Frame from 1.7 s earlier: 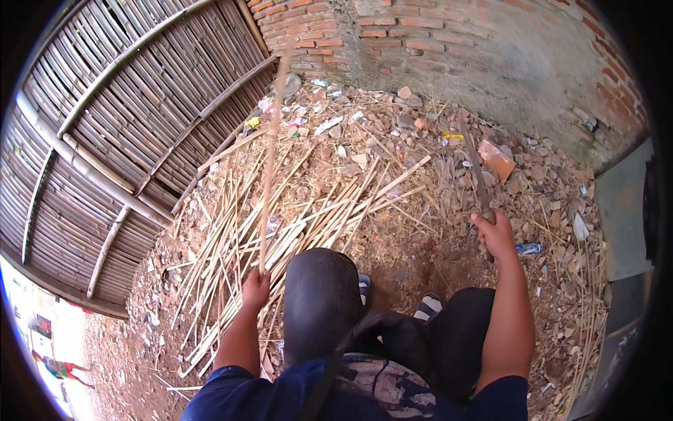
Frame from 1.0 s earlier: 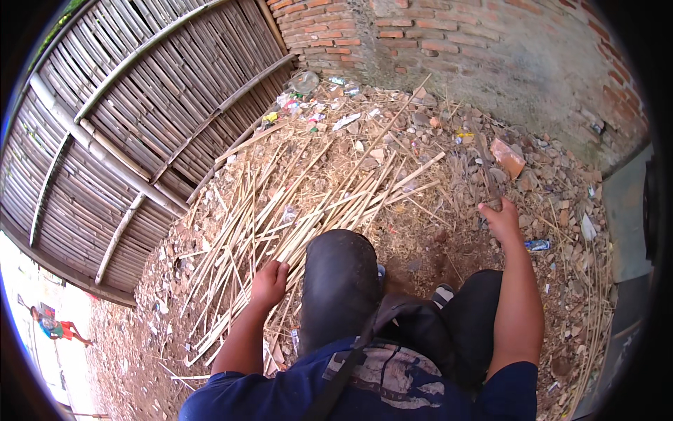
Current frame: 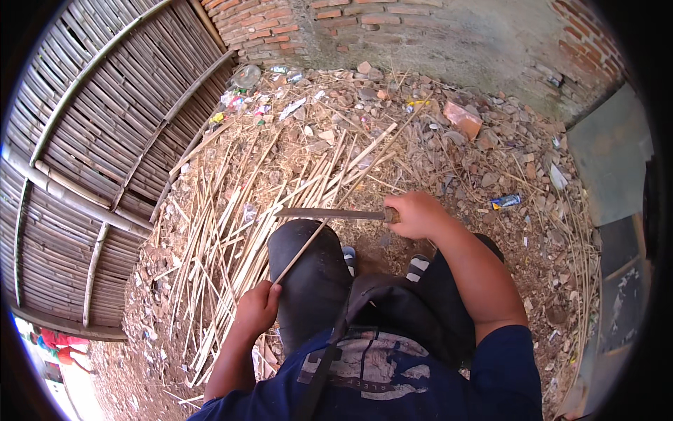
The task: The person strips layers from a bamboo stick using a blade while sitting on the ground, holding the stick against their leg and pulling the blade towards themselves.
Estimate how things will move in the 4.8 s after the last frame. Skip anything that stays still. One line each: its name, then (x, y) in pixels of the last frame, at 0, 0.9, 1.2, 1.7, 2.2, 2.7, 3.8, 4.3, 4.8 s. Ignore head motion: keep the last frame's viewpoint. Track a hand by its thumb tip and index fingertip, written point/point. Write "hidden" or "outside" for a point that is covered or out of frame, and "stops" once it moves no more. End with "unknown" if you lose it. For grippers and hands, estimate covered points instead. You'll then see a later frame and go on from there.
machete with a long dark blade: (342, 214) (341, 203) (344, 202) (339, 208) (346, 204) (342, 210) (373, 182) (365, 187) (365, 179)
left hand: (278, 287)/(272, 295) (276, 294)/(268, 296) (277, 295)/(270, 299) (276, 293)/(269, 302) (271, 289)/(263, 300) (266, 292)/(260, 302) (265, 287)/(259, 298) (267, 287)/(260, 298) (274, 289)/(262, 298)
right hand: (389, 226)/(393, 212) (392, 219)/(393, 209) (397, 217)/(398, 206) (395, 216)/(394, 206) (401, 211)/(400, 204) (396, 218)/(396, 207) (410, 201)/(412, 195) (410, 210)/(415, 198) (407, 205)/(412, 195)

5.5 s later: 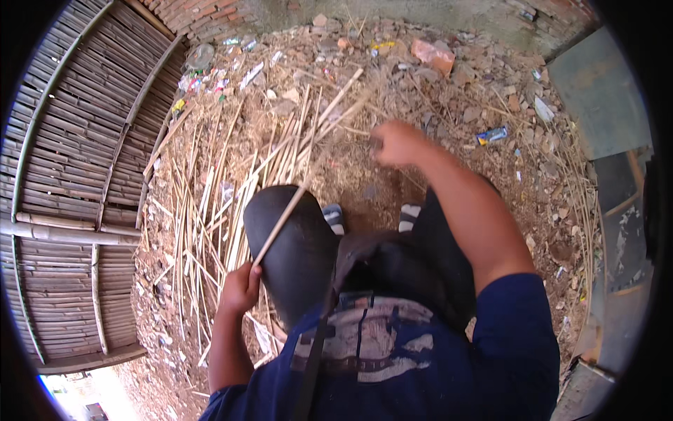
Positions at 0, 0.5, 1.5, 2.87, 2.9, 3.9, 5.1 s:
long thin bamboo strip: (302, 189) (305, 191) (313, 193) (300, 181) (300, 181) (313, 185) (321, 196)
machete with a long dark blade: (342, 135) (353, 129) (341, 161) (339, 118) (341, 119) (349, 115) (366, 62)
left hand: (258, 266)/(253, 278) (261, 265)/(252, 277) (264, 272)/(254, 283) (266, 272)/(259, 282) (268, 273)/(259, 282) (272, 270)/(261, 279) (277, 268)/(259, 271)
right hand: (378, 146)/(379, 140) (388, 150)/(387, 138) (383, 173)/(383, 158) (388, 143)/(389, 138) (389, 144)/(390, 138) (389, 149)/(394, 136) (370, 128)/(369, 128)

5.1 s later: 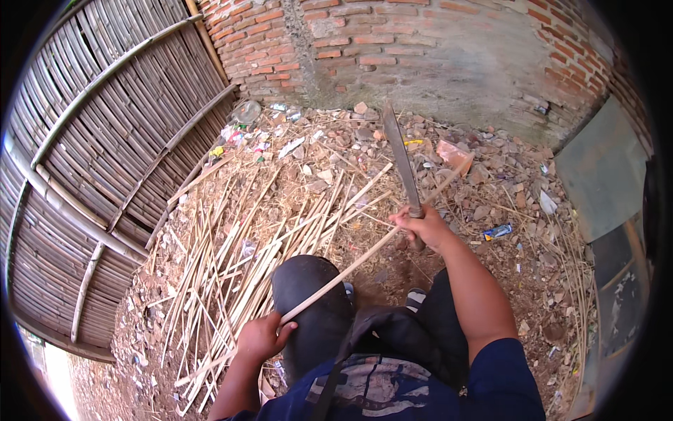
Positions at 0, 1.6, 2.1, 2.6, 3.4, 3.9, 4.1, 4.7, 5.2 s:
long thin bamboo strip: (347, 272) (351, 260) (354, 259) (349, 262) (330, 279) (324, 271) (322, 276) (322, 268) (316, 262)
machete with a long dark blade: (403, 165) (380, 185) (381, 185) (379, 182) (342, 230) (355, 218) (338, 254) (367, 218) (359, 225)
right hand: (397, 221)/(396, 222) (391, 234)/(394, 233) (392, 233)/(394, 232) (387, 233)/(391, 231) (384, 254)/(383, 221) (392, 245)/(389, 236) (382, 254)/(380, 246) (391, 242)/(392, 230) (386, 242)/(387, 228)

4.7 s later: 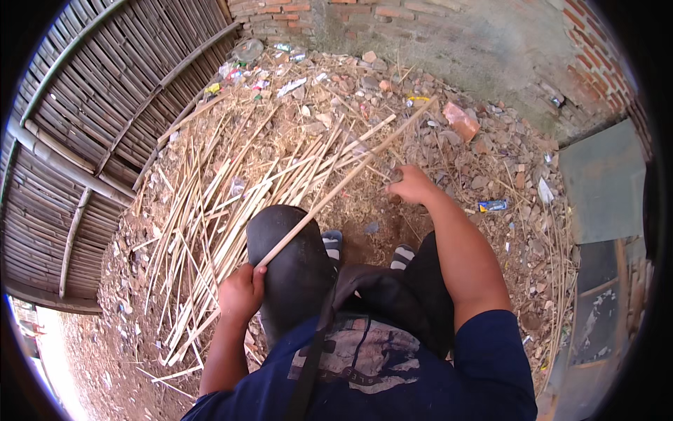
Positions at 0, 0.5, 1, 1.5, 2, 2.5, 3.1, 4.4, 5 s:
machete with a long dark blade: (366, 165) (356, 171) (335, 190) (336, 183) (325, 206) (330, 190) (334, 185) (377, 168) (380, 160)
left hand: (261, 269)/(251, 282) (264, 266)/(254, 280) (259, 276)/(250, 287) (251, 282)/(243, 293) (250, 282)/(241, 292) (246, 284)/(237, 293) (246, 287)/(234, 296) (247, 284)/(229, 283) (245, 279)/(236, 280)
right hand: (388, 193)/(390, 181) (383, 192)/(385, 179) (383, 204)/(383, 196) (379, 197)/(377, 190) (381, 201)/(379, 186) (384, 205)/(382, 189) (384, 205)/(380, 192) (401, 188)/(403, 175) (400, 185)/(406, 170)

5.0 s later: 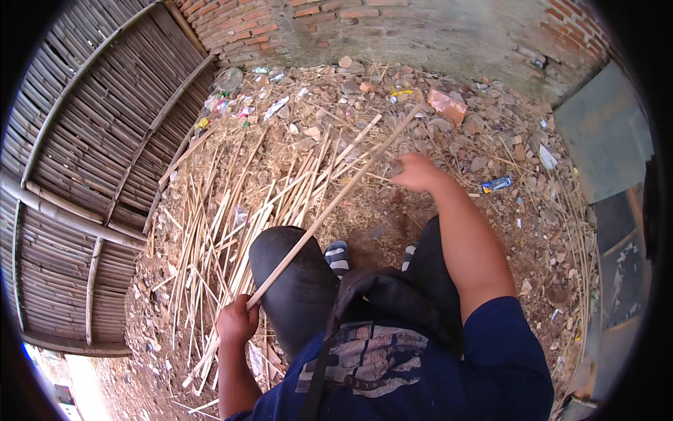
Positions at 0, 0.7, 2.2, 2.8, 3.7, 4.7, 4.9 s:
long thin bamboo strip: (312, 229) (308, 228) (304, 231) (308, 229) (306, 245) (316, 239) (313, 241)
machete with a long dark blade: (368, 164) (323, 203) (330, 197) (345, 192) (307, 228) (347, 173) (341, 197)
left hand: (256, 303)/(249, 305) (255, 306)/(249, 301) (260, 308)/(252, 311) (261, 307)/(251, 306) (250, 338)/(243, 346) (246, 331)/(245, 327) (248, 333)/(247, 328)
right hand: (393, 185)/(397, 169) (378, 214)/(376, 199) (369, 212)/(369, 199) (379, 202)/(378, 193) (361, 219)/(359, 210) (373, 201)/(376, 189) (374, 207)/(372, 192)

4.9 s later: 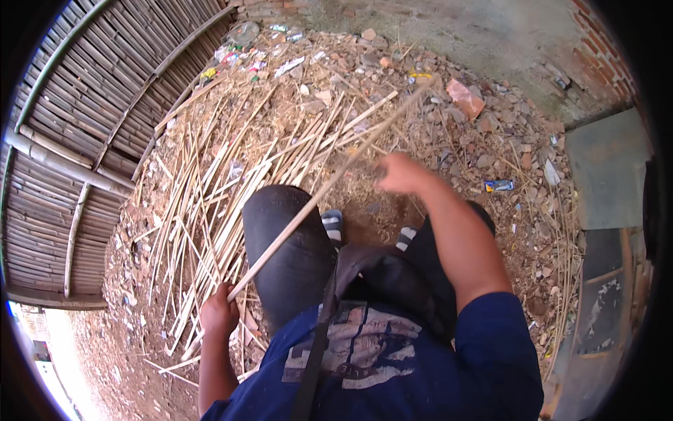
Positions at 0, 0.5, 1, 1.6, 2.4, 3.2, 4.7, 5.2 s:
long thin bamboo strip: (309, 206) (307, 207) (292, 215) (293, 208) (306, 192) (301, 196) stops
machete with a long dark blade: (347, 165) (305, 198) (296, 206) (334, 177) (348, 163) (312, 169) (322, 173) (321, 192)
left hand: (230, 297)/(229, 291) (230, 299)/(229, 302) (233, 301)/(232, 308) (237, 293)/(236, 303) (238, 295)/(240, 290) (249, 282)/(245, 293) (251, 275)/(250, 289) (251, 273)/(254, 293)
right hand: (379, 181)/(379, 165) (367, 191)/(362, 178) (354, 203)/(352, 185) (362, 189)/(364, 177) (379, 188)/(379, 169) (363, 185)/(370, 171) (371, 184)/(374, 172) (371, 195)/(377, 179)

